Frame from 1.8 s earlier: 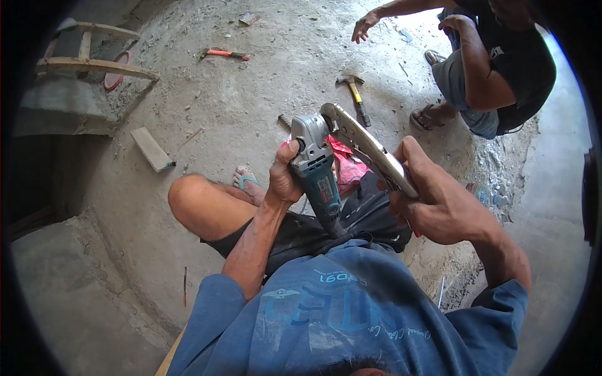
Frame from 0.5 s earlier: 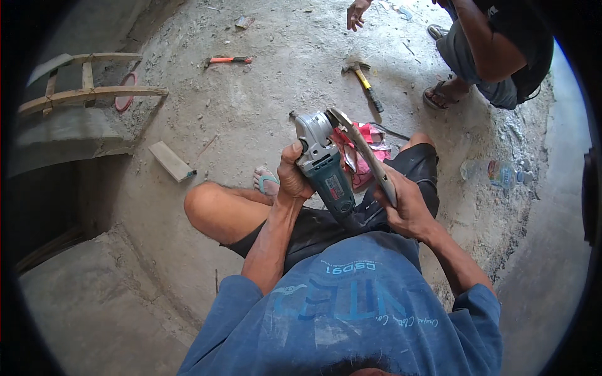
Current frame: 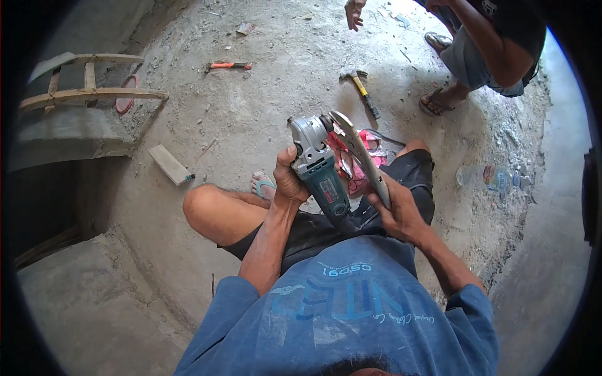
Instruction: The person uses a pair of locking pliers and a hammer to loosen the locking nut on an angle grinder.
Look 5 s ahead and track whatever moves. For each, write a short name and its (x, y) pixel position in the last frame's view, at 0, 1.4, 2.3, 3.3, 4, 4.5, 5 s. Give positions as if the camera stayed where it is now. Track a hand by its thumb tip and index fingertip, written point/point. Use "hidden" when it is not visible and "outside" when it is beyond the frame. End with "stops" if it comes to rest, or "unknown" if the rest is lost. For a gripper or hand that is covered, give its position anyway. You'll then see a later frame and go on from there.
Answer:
silver locking pliers: (360, 157) (339, 79) (388, 149) (370, 154) (368, 157) (370, 157) (363, 159)
left hand: (286, 147)/(324, 140) (294, 150)/(333, 142) (295, 148)/(330, 136) (298, 151)/(330, 143) (297, 152)/(334, 143) (298, 153)/(333, 142) (288, 156)/(328, 144)
right hand: (371, 196)/(367, 179) (338, 135)/(331, 99) (403, 182)/(397, 179) (382, 196)/(380, 173) (383, 204)/(380, 160) (385, 204)/(384, 159) (377, 205)/(378, 163)

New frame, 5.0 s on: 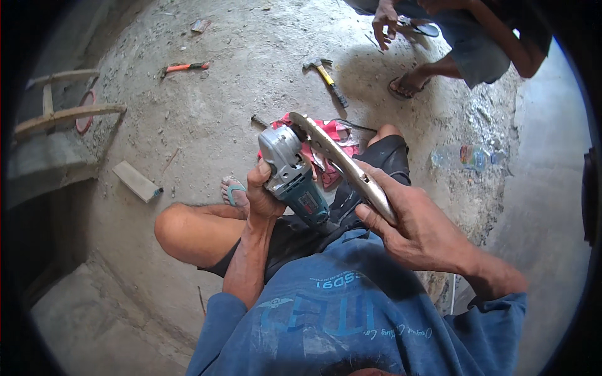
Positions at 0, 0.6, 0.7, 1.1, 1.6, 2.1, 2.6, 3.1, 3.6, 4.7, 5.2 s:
teal angle grinder: (295, 183) (290, 182) (290, 182) (292, 183) (294, 182) (302, 185) (300, 182) (301, 183) (309, 189) (293, 193) (298, 190)
silver locking pliers: (342, 164) (335, 169) (335, 169) (338, 169) (344, 169) (359, 177) (359, 174) (359, 172) (376, 190) (368, 184) (368, 178)
left hand: (258, 167)/(300, 145) (250, 168)/(295, 144) (250, 168)/(295, 143) (253, 171)/(298, 147) (259, 171)/(304, 148) (270, 178)/(307, 150) (277, 177)/(309, 154) (280, 176)/(309, 155) (292, 198)/(321, 163) (279, 197)/(303, 166) (281, 196)/(308, 163)
right hand: (363, 213)/(359, 165) (356, 216)/(357, 169) (355, 216)/(356, 171) (356, 217)/(354, 171) (361, 227)/(370, 194) (368, 244)/(373, 225) (365, 249)/(368, 224) (375, 243)/(369, 224) (372, 259)/(370, 235) (387, 245)/(376, 232) (386, 243)/(369, 226)

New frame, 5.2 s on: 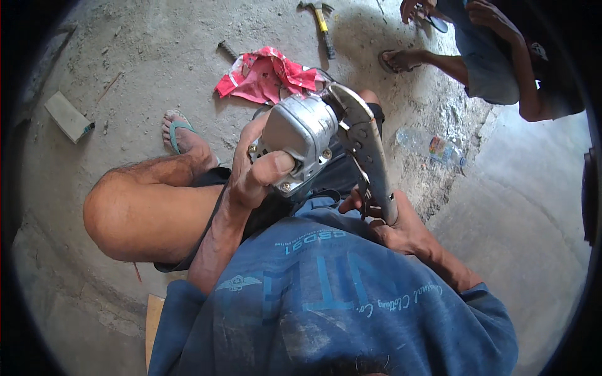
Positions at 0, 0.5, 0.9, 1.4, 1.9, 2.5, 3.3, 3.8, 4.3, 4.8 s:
teal angle grinder: (294, 150) (297, 148) (302, 158) (295, 160) (275, 141) (256, 141) (256, 171) (242, 119) (244, 118) (247, 127)
silver locking pliers: (368, 150) (365, 154) (373, 165) (377, 168) (336, 123) (318, 123) (331, 138) (321, 83) (327, 76) (330, 80)
left hand: (280, 158)/(306, 115) (287, 157)/(309, 121) (298, 173)/(311, 133) (296, 171)/(306, 132) (247, 122)/(282, 99) (205, 121)/(259, 92) (196, 166)/(248, 100) (205, 89)/(244, 75) (223, 88)/(252, 80) (227, 108)/(260, 75)
right hand: (374, 226)/(358, 203) (363, 226)/(358, 210) (358, 229)/(362, 216) (372, 232)/(368, 214) (363, 207)/(361, 190) (350, 198)/(340, 186) (360, 219)/(339, 198) (340, 171)/(334, 155) (336, 159)/(336, 147) (332, 150)/(338, 144)

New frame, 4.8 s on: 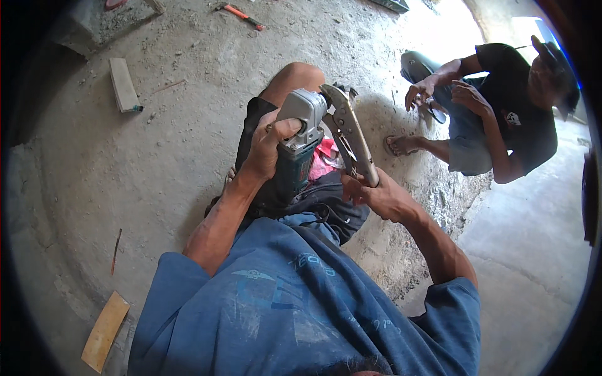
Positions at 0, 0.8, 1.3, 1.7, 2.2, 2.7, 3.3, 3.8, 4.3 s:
teal angle grinder: (297, 143) (284, 152) (287, 150) (286, 149) (285, 141) (283, 149) (284, 150) (288, 149) (272, 155)
silver locking pliers: (350, 134) (343, 155) (345, 152) (346, 152) (346, 149) (333, 148) (334, 146) (332, 152) (316, 154)
left hand: (294, 123)/(313, 115) (279, 149)/(300, 127) (280, 143)/(301, 125) (280, 147)/(300, 128) (280, 139)/(299, 125) (275, 140)/(295, 124) (273, 136)/(291, 121) (276, 142)/(296, 128) (257, 154)/(278, 136)
right hand: (343, 181)/(346, 183) (346, 214)/(345, 202) (354, 216)/(339, 182) (341, 206)/(345, 198) (345, 203)/(345, 197) (339, 205)/(341, 194) (349, 208)/(350, 197) (340, 206)/(342, 196) (338, 205)/(334, 194)

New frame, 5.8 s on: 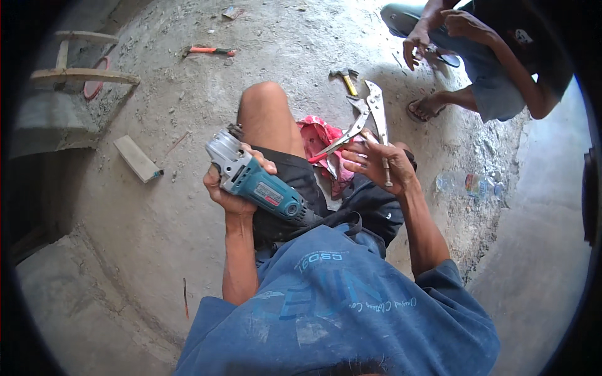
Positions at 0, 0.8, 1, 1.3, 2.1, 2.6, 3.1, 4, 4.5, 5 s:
silver locking pliers: (368, 124) (356, 118) (325, 132) (317, 145) (319, 143) (319, 143) (319, 143) (319, 143) (319, 146) (321, 148)
left hand: (205, 168)/(248, 150) (204, 164)/(246, 145) (200, 171)/(242, 151) (198, 174)/(240, 152) (199, 171)/(244, 148) (194, 178)/(236, 153) (195, 179)/(237, 154) (195, 174)/(236, 152) (195, 176)/(237, 152) (199, 172)/(242, 148)
right hand: (372, 138)/(353, 134) (342, 127)/(346, 124) (322, 141)/(328, 144) (320, 158)/(315, 137) (340, 149)/(344, 140) (341, 133)/(338, 130) (346, 137)/(347, 135) (336, 146)/(337, 134) (331, 152)/(333, 137) (335, 149)/(336, 132)

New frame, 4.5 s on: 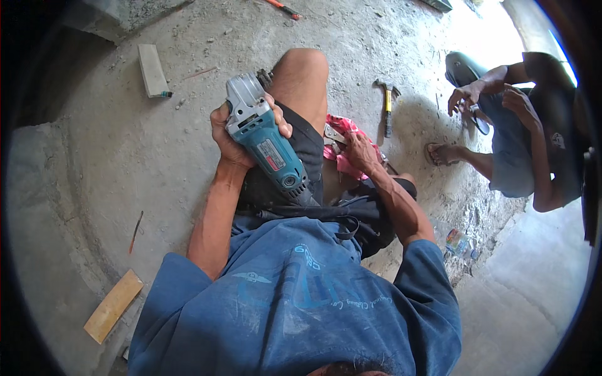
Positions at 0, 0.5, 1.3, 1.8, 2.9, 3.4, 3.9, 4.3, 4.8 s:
teal angle grinder: (265, 141) (269, 140) (269, 139) (265, 134) (268, 137) (273, 135) (279, 135) (286, 134) (286, 134)
silver locking pliers: (339, 138) (341, 140) (423, 142) (438, 210) (398, 169) (389, 158) (351, 137) (259, 85) (202, 66)
left hand: (214, 106)/(267, 103) (220, 104)/(274, 102) (225, 97)/(275, 101) (224, 94)/(271, 99) (220, 99)/(277, 100) (227, 98)/(281, 98) (237, 101)/(292, 100) (248, 105)/(299, 101) (256, 109)/(303, 104)
right hand: (339, 150)/(347, 138) (344, 149)/(352, 134) (413, 137)/(399, 125) (390, 176)/(372, 127) (383, 147)/(364, 149) (377, 155)/(370, 158) (359, 177)/(352, 156) (363, 178)/(350, 146) (347, 175)/(337, 152)

